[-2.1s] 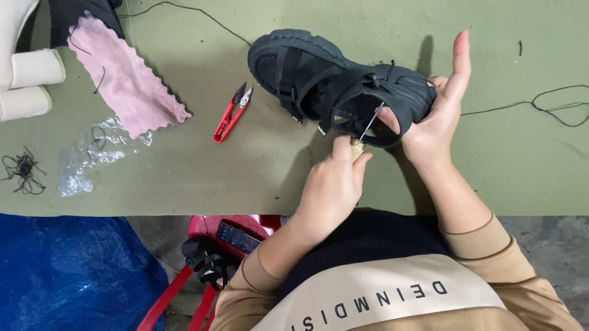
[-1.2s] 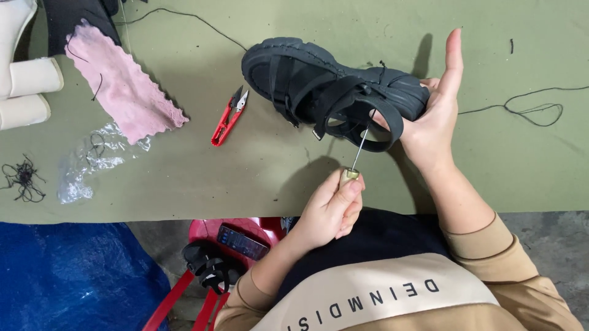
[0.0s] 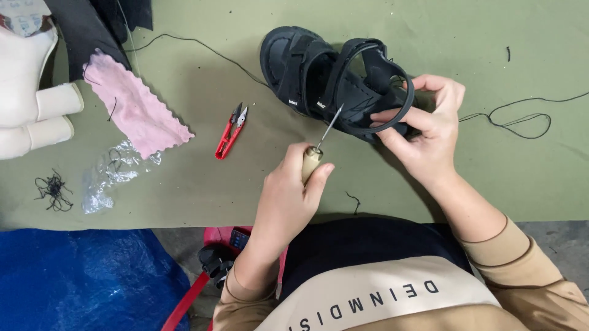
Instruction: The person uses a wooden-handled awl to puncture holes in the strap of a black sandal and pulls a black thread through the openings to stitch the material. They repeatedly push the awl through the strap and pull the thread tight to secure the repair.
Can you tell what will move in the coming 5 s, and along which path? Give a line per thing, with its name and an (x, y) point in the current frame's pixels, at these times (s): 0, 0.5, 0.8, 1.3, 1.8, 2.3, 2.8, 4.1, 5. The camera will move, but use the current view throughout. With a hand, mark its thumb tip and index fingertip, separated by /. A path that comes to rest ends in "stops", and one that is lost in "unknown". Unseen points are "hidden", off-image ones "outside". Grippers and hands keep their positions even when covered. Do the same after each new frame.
wooden-handled awl: (313, 156) (312, 157) (313, 157) (314, 153) (315, 146) (313, 146) (310, 149) (318, 149) (332, 137)
left hand: (328, 167)/(312, 153) (325, 166)/(311, 153) (325, 167)/(313, 155) (326, 163)/(314, 153) (326, 156)/(314, 144) (324, 155)/(313, 145) (321, 156)/(310, 147) (330, 160)/(316, 146) (329, 147)/(314, 148)
right hand: (374, 118)/(377, 115) (374, 97)/(372, 90) (370, 96)/(369, 92) (373, 96)/(366, 92) (374, 97)/(358, 101) (374, 101)/(370, 103) (366, 104)/(373, 100) (365, 102)/(370, 98) (371, 100)/(376, 97)

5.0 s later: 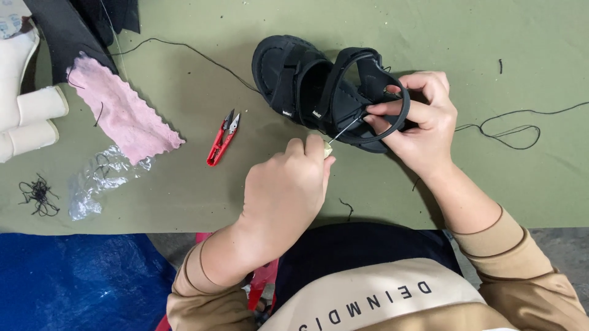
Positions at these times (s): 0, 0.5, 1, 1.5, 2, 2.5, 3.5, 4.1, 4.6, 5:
black sandal: (329, 93) (329, 93) (330, 93) (334, 91) (333, 87) (332, 86) (333, 89) (338, 90) (350, 104) (346, 120)
wooden-handled awl: (327, 148) (327, 148) (296, 159) (329, 146) (326, 138) (318, 135) hidden (145, 60) (338, 42) (347, 75)
long black thread: (480, 127) (480, 127) (480, 127) (480, 127) (480, 127) (480, 127) (167, 114) (248, 133) (256, 83) (262, 90)
left hand: (324, 158)/(308, 159) (325, 156)/(310, 153) (305, 168)/(287, 161) (326, 158)/(307, 159) (327, 150)/(308, 144) (322, 145)/(310, 141) outside (165, 73)/(105, 56) (338, 57)/(354, 10) (339, 82)/(352, 65)
right hand: (366, 111)/(372, 108) (364, 109)/(366, 106) (365, 107)/(365, 110) (380, 111)/(373, 116) (381, 106)/(375, 114) (378, 103)/(371, 112) (372, 110)/(366, 110) (410, 111)/(404, 93) (399, 118)/(392, 113) (382, 152)/(388, 141)

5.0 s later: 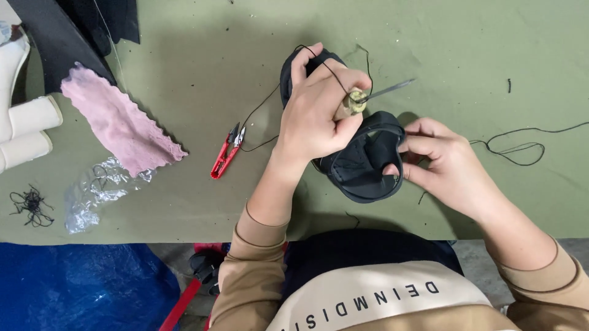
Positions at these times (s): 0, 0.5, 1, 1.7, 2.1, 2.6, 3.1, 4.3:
black sandal: (352, 143) (343, 144) (343, 149) (345, 150) (349, 151) (348, 156) (349, 150) (349, 155)
wooden-handled awl: (355, 101) (326, 109) (339, 113) (358, 100) (366, 103) (370, 109) (368, 105) (374, 107)
long black thread: (262, 103) (257, 108) (260, 105) (422, 173) (411, 179) (402, 175) (421, 181) (448, 148)
left hand: (347, 107)/(361, 92) (333, 102)/(341, 101) (340, 106)/(348, 104) (349, 109)/(361, 94) (355, 109)/(370, 94) (353, 117)/(373, 101) (350, 115)/(368, 98) (355, 117)/(376, 99)
right hand: (387, 172)/(392, 161) (401, 168)/(402, 158) (389, 169)/(392, 169) (422, 178)/(429, 186) (414, 190)/(420, 193) (401, 186)/(416, 189) (440, 167)/(426, 185) (379, 183)/(410, 190)

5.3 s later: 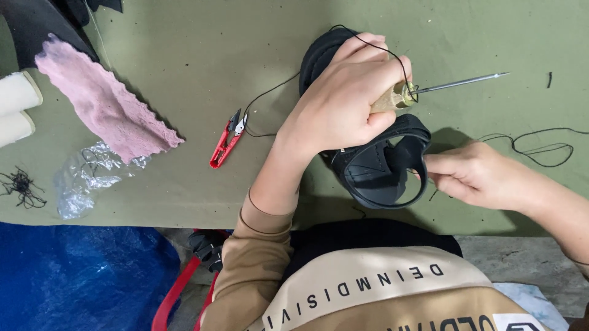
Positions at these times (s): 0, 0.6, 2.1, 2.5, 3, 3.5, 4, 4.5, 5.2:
black sandal: (371, 145) (373, 139) (363, 168) (364, 161) (364, 159) (361, 161) (367, 159) (371, 159) (372, 154)
wooden-handled awl: (401, 95) (397, 91) (408, 119) (408, 116) (408, 116) (408, 117) (403, 113) (402, 118) (399, 115)
long black thread: (483, 138) (439, 168) (481, 157) (474, 156) (473, 158) (471, 158) (478, 152) (481, 148) (497, 144)
left hand: (382, 105)/(398, 86) (375, 98)/(397, 83) (385, 124)/(411, 111) (382, 121)/(409, 107) (380, 122)/(406, 107) (382, 122)/(406, 108) (376, 122)/(400, 105) (382, 124)/(401, 110) (387, 118)/(398, 107)
right hand: (434, 173)/(427, 178) (457, 167)/(441, 165) (397, 185)/(406, 190) (413, 181)/(406, 201) (415, 194)/(405, 201) (408, 186)/(399, 203) (414, 182)/(404, 191) (424, 183)/(428, 194) (431, 165)/(427, 174)

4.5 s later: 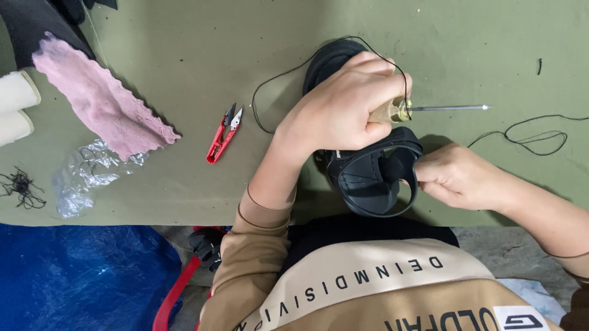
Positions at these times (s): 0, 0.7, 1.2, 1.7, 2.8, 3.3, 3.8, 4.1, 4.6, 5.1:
black sandal: (368, 152) (369, 148) (407, 92) (392, 98) (352, 145) (375, 153) (382, 155) (384, 165) stops
wooden-handled awl: (398, 110) (394, 107) (275, 119) (275, 221) (225, 136) (343, 97) (338, 109) (336, 109) (329, 112) (339, 107)
long black thread: (477, 140) (493, 135) (540, 141) (542, 150) (517, 161) (519, 144) (478, 126) (452, 109) (464, 97) (498, 142)
left hand: (378, 117)/(396, 102) (382, 111)/(393, 99) (287, 126)/(297, 96) (314, 232)/(315, 217) (250, 121)/(256, 84) (337, 92)/(345, 93) (337, 102)/(346, 102) (335, 101)/(344, 100) (332, 104)/(343, 104) (335, 106)/(348, 101)
right hand: (422, 176)/(426, 187) (428, 158)/(425, 167) (464, 127)/(465, 144) (465, 147)/(456, 160) (429, 170)/(423, 185) (450, 147)/(450, 158) (470, 140)/(479, 149) (474, 95)/(462, 97) (461, 127)/(484, 83) (532, 143)/(517, 142)

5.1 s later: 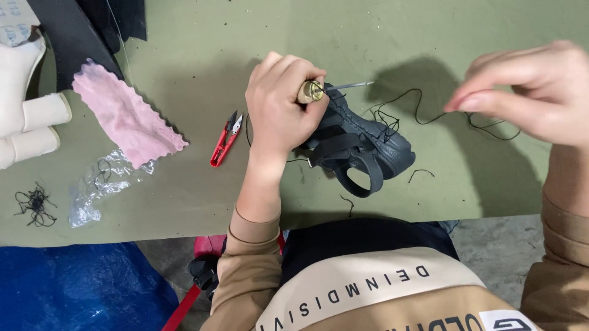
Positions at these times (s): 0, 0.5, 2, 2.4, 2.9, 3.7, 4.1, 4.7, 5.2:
black sandal: (352, 140) (350, 140) (351, 134) (348, 135) (351, 136) (353, 125) (338, 120) stops
wooden-handled awl: (312, 91) (311, 92) (313, 85) (313, 86) (314, 85) (319, 59) (238, 5) (325, 21) (325, 21)
long black thread: (442, 115) (394, 114) (486, 49) (455, 75) (466, 69) (493, 60) stops
left hand: (309, 91)/(318, 85) (310, 91)/(318, 87) (310, 82)/(316, 80) (308, 85)/(315, 81) (313, 84)/(316, 80) (314, 65)/(309, 70) (273, 1)/(266, 10) (341, 183)/(359, 169) (352, 174)/(354, 166)
right hand: (458, 104)/(450, 107) (388, 114)/(387, 112) (522, 57)/(509, 48) (395, 137)/(397, 127) (406, 130)/(399, 130) (416, 138)/(418, 98) (381, 154)/(389, 122) (373, 149)/(391, 121) (375, 147)/(394, 119)

